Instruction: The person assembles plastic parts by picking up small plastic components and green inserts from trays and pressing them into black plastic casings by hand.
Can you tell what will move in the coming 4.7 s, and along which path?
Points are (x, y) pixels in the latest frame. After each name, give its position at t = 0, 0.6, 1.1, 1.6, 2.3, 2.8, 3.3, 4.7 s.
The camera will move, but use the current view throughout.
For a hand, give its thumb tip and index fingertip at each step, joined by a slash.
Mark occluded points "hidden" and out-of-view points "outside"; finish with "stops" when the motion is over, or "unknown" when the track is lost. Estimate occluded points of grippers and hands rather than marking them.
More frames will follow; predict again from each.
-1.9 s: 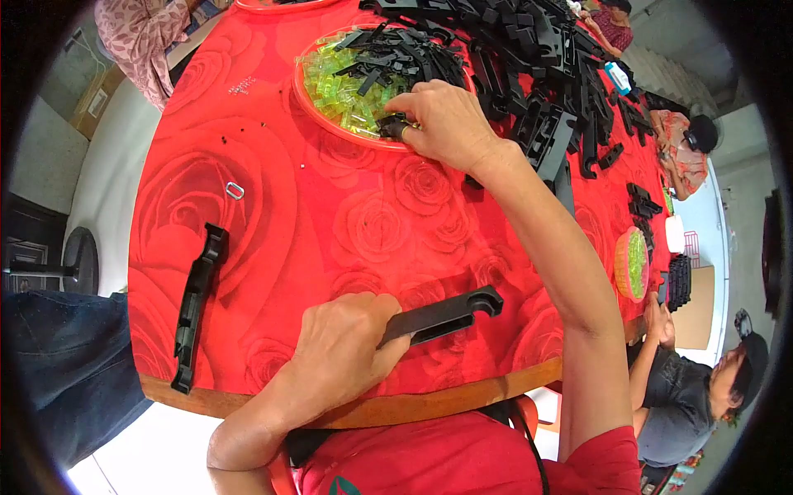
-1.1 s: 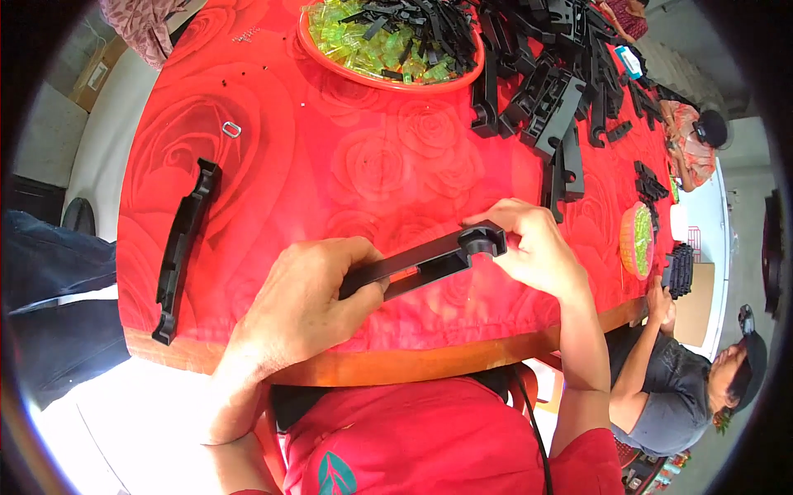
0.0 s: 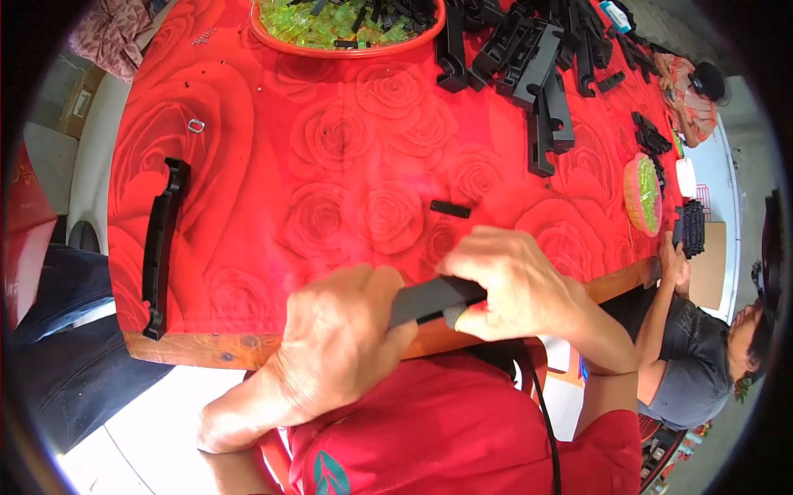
long black plastic casing: (419, 303) (410, 280) (408, 282) (406, 288) (404, 265) (393, 264) (391, 260) (400, 295)
left hand: (396, 321)/(388, 294) (386, 291)/(380, 259) (384, 298)/(372, 279) (384, 307)/(372, 284) (385, 288)/(372, 263) (389, 280)/(380, 264) (385, 277)/(388, 251) (377, 312)/(368, 298)
right hand: (458, 306)/(464, 281) (460, 285)/(463, 268) (454, 289)/(462, 267) (451, 292)/(442, 272) (441, 273)/(435, 246) (430, 281)/(407, 243) (443, 266)/(411, 231) (461, 296)/(441, 268)

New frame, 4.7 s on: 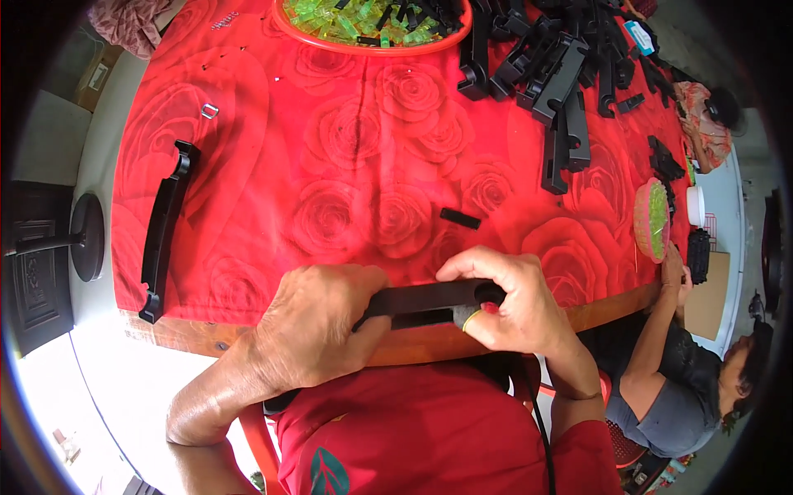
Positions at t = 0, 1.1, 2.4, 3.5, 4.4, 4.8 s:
long black plastic casing: (403, 302) (391, 253) (360, 267) (390, 261) (436, 285) (438, 285)
small black plastic strip: (460, 218) hidden (394, 266) (411, 262) (450, 298) hidden
left hand: (378, 317)/(370, 301) (354, 268)/(356, 248) (351, 311)/(341, 257) (354, 275)/(356, 254) (405, 313)/(423, 277) (418, 304)/(425, 277)
right hand: (463, 307)/(445, 278) (491, 237)/(493, 226) (450, 267)/(406, 255) (464, 276)/(425, 256) (488, 302)/(467, 277) (490, 302)/(476, 262)

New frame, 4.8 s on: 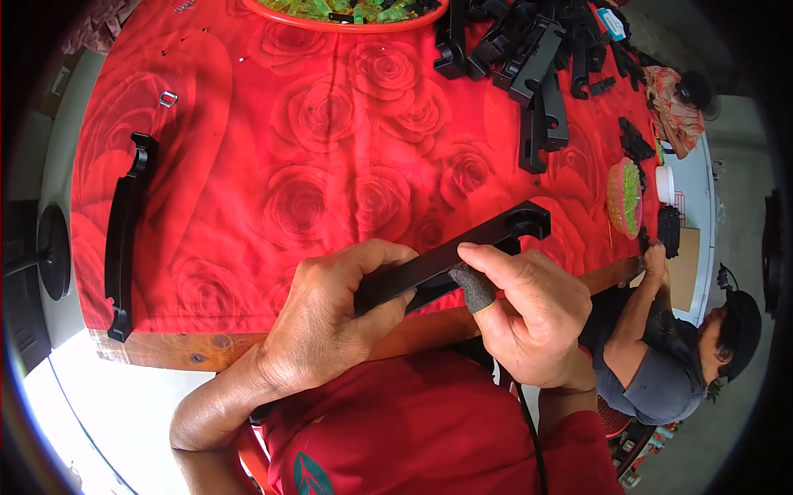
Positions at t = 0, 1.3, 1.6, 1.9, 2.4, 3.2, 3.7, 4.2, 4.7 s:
long black plastic casing: (424, 271) (429, 264) (430, 263) (429, 264) (427, 268) (420, 280) (428, 290) stops
left hand: (402, 293)/(408, 264) (402, 292)/(415, 264) (403, 293)/(415, 264) (404, 295)/(415, 264) (401, 294)/(409, 266) (400, 299)/(410, 268) (406, 307)/(420, 282) (407, 316)/(423, 290) (401, 317)/(414, 290)
right hand: (478, 286)/(466, 246) (478, 267)/(486, 216) (478, 266)/(487, 213) (475, 270)/(482, 220) (469, 277)/(483, 225) (480, 272)/(466, 225) (496, 284)/(469, 250) (497, 289)/(475, 258) (504, 285)/(468, 259)

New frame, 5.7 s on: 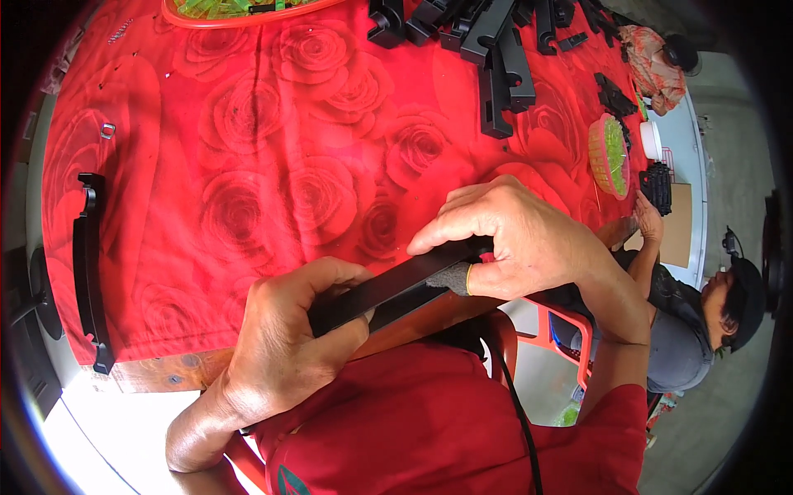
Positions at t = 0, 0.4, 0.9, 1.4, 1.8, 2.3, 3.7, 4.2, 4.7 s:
long black plastic casing: (384, 290) (383, 291) (372, 283) (373, 288) (374, 288) (378, 287) (371, 276) (371, 274) (353, 261)
left hand: (357, 313)/(365, 286) (355, 313)/(364, 288) (339, 314)/(335, 260) (362, 309)/(356, 289) (359, 303)/(358, 293) (360, 303)/(362, 291) (354, 291)/(348, 279) (355, 291)/(353, 280) (336, 288)/(330, 227)
right hand: (454, 274)/(422, 255) (452, 273)/(418, 255) (443, 284)/(405, 252) (438, 292)/(400, 260) (437, 293)/(395, 264) (438, 295)/(401, 266) (422, 281)/(385, 264) (421, 279)/(383, 263) (429, 266)/(392, 245)

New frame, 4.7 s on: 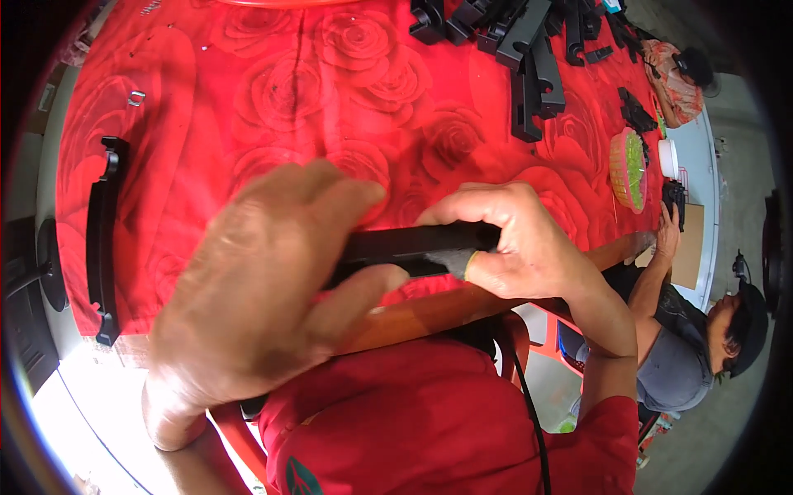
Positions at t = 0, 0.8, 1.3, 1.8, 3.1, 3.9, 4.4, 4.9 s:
long black plastic casing: (384, 247) (416, 271) (416, 274) (408, 272) (390, 259) (388, 254) (391, 254) (397, 253)
left hand: (366, 272)/(366, 211) (374, 290)/(386, 275) (374, 293)/(385, 278) (358, 289)/(376, 271) (348, 278)/(362, 245) (364, 270)/(365, 251) (381, 276)/(370, 261) (377, 274)/(375, 248)
right hand: (456, 259)/(422, 235) (498, 287)/(464, 252) (493, 287)/(459, 258) (480, 278)/(448, 247) (459, 263)/(429, 238) (437, 260)/(403, 233) (440, 263)/(406, 234) (433, 256)/(411, 228)

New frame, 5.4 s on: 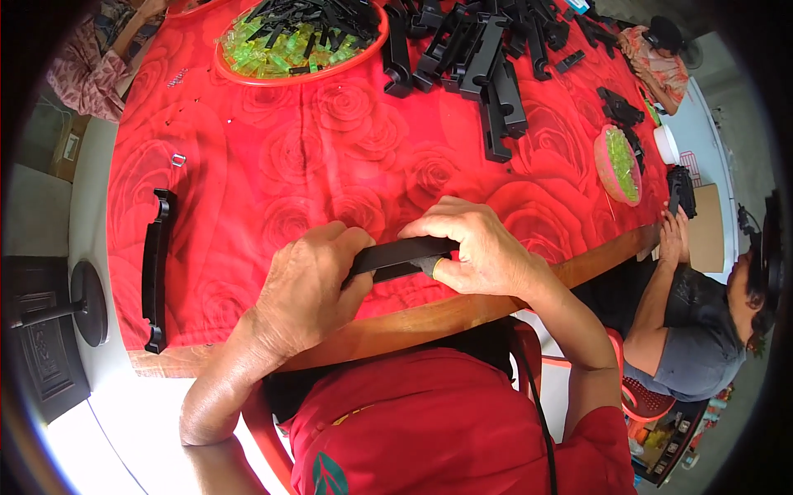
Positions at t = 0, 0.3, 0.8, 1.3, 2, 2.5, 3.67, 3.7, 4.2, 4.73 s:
long black plastic casing: (384, 257) (377, 252) (377, 250) (376, 255) (372, 256) (371, 258) (376, 282) (378, 283) (393, 290) (398, 294)
left hand: (363, 274)/(364, 255) (362, 264)/(362, 238) (362, 265)/(360, 241) (356, 265)/(349, 238) (353, 273)/(344, 239) (351, 270)/(342, 238) (350, 299)/(354, 285) (352, 299)/(355, 285) (370, 305)/(372, 291) (365, 310)/(371, 293)
right hand: (436, 260)/(410, 237) (412, 255)/(392, 231) (404, 252)/(386, 232) (401, 255)/(388, 230) (402, 251)/(397, 228) (399, 253)/(397, 229) (437, 273)/(411, 259) (438, 273)/(412, 259) (459, 283)/(427, 269) (464, 288)/(431, 269)

